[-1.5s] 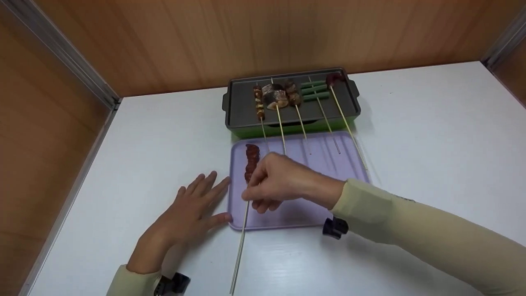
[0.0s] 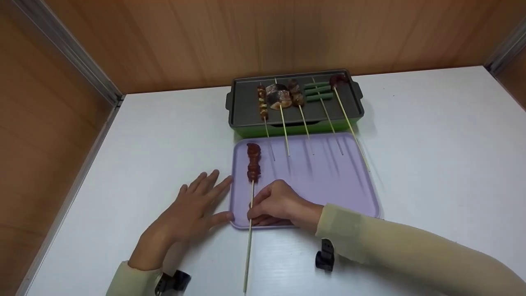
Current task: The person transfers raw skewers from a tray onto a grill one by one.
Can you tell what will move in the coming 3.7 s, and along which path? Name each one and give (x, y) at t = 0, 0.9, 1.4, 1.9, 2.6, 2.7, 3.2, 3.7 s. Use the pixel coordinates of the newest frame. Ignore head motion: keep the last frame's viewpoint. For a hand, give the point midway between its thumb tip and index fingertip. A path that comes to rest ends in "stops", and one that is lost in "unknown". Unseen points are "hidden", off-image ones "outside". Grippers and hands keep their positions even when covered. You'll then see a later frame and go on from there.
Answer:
red meat skewer: (253, 183) (248, 183) (245, 155) (244, 127) (248, 117) (249, 116) (249, 114) (249, 111)
right hand: (245, 214) (248, 217) (242, 187) (237, 153) (243, 138) (243, 138) (246, 135) (248, 136)

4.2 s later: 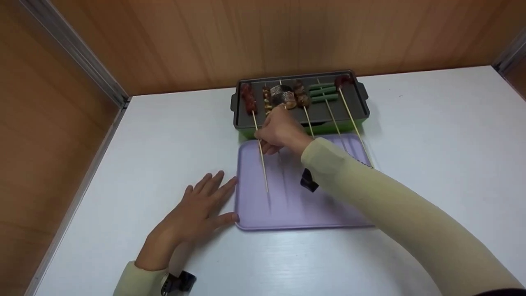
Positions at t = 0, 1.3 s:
right hand: (253, 139) (333, 150)

